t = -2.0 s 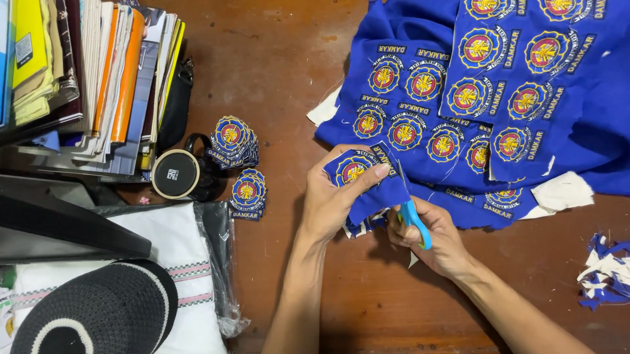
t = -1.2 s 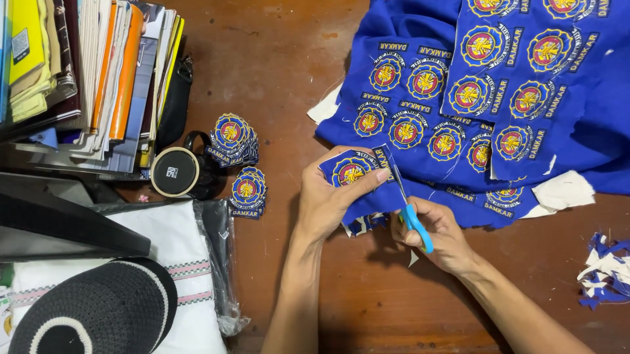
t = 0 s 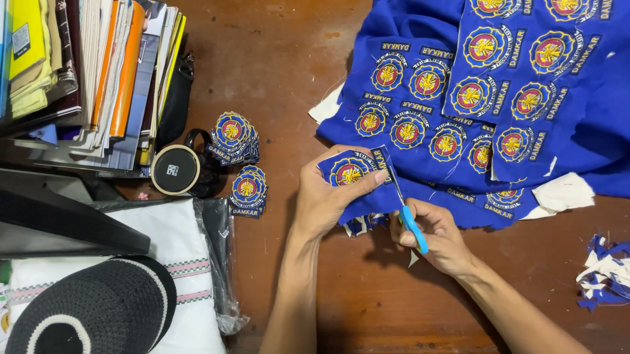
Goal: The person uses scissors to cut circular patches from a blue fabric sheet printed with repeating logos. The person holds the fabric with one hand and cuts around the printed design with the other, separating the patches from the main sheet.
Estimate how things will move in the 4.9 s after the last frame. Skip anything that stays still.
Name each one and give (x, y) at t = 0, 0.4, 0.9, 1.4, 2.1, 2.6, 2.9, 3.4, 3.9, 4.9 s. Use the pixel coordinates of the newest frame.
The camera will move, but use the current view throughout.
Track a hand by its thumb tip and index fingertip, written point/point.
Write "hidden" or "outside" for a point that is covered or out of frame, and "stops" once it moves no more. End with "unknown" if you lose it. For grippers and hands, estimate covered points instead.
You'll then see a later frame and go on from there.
left hand: (385, 175)/(371, 151) (387, 178)/(373, 152) (387, 176)/(373, 152) (389, 181)/(375, 157) (387, 183)/(374, 158) (388, 185)/(375, 160) (390, 187)/(377, 162) (389, 185)/(377, 160) (391, 179)/(380, 167) (387, 184)/(380, 174)

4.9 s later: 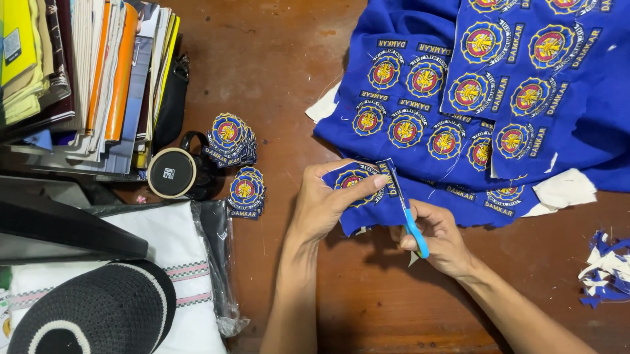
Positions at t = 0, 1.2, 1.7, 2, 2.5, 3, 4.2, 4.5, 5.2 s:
right hand: (396, 242)/(408, 236) (393, 242)/(406, 235) (395, 243)/(408, 235) (394, 242)/(406, 235) (397, 243)/(408, 235) (393, 242)/(409, 234) (407, 246)/(396, 231) (407, 243)/(394, 227) (404, 244)/(392, 225)

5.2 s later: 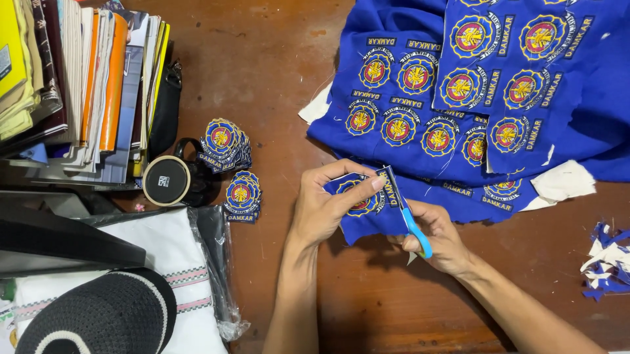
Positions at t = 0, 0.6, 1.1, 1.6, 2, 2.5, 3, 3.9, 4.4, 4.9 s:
small blue fabric piece with one DAMKAR logo: (365, 204) (363, 203) (363, 203) (365, 203) (364, 204) (363, 208) (366, 209) (369, 211) stops
right hand: (398, 244)/(387, 225) (394, 244)/(399, 230) (394, 243)/(400, 224) (393, 239)/(401, 230) (392, 240)/(402, 229) (391, 242)/(392, 231) (387, 240)/(396, 232) (388, 238)/(394, 230) (389, 232)/(393, 224) (387, 232)/(390, 226)

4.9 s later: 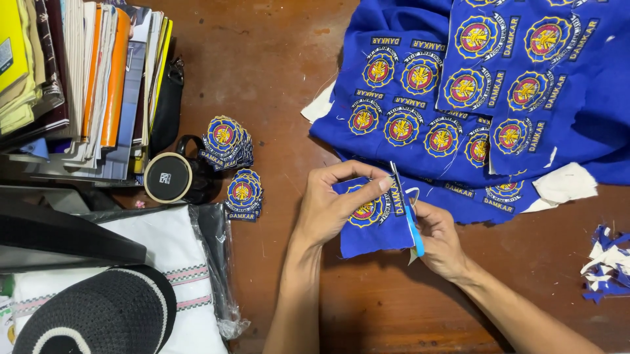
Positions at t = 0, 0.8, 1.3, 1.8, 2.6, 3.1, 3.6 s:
blue-handled scissors: (408, 212) (410, 215) (409, 215) (406, 215) (407, 222) (405, 222) (379, 223)
small blue fabric piece with one DAMKAR logo: (374, 214) (373, 218) (373, 219) (370, 219) (365, 222) (364, 222) (339, 224)
left hand: (391, 185)/(387, 175) (392, 191)/(390, 181) (393, 193)/(392, 183) (391, 191)/(390, 182) (389, 199)/(386, 188) (388, 200)/(385, 190) (362, 199)/(359, 193)
right hand: (390, 232)/(394, 226) (406, 247)/(395, 226) (402, 243)/(392, 220) (395, 239)/(406, 234) (407, 254)/(405, 241) (391, 249)/(394, 239) (383, 249)/(384, 255)

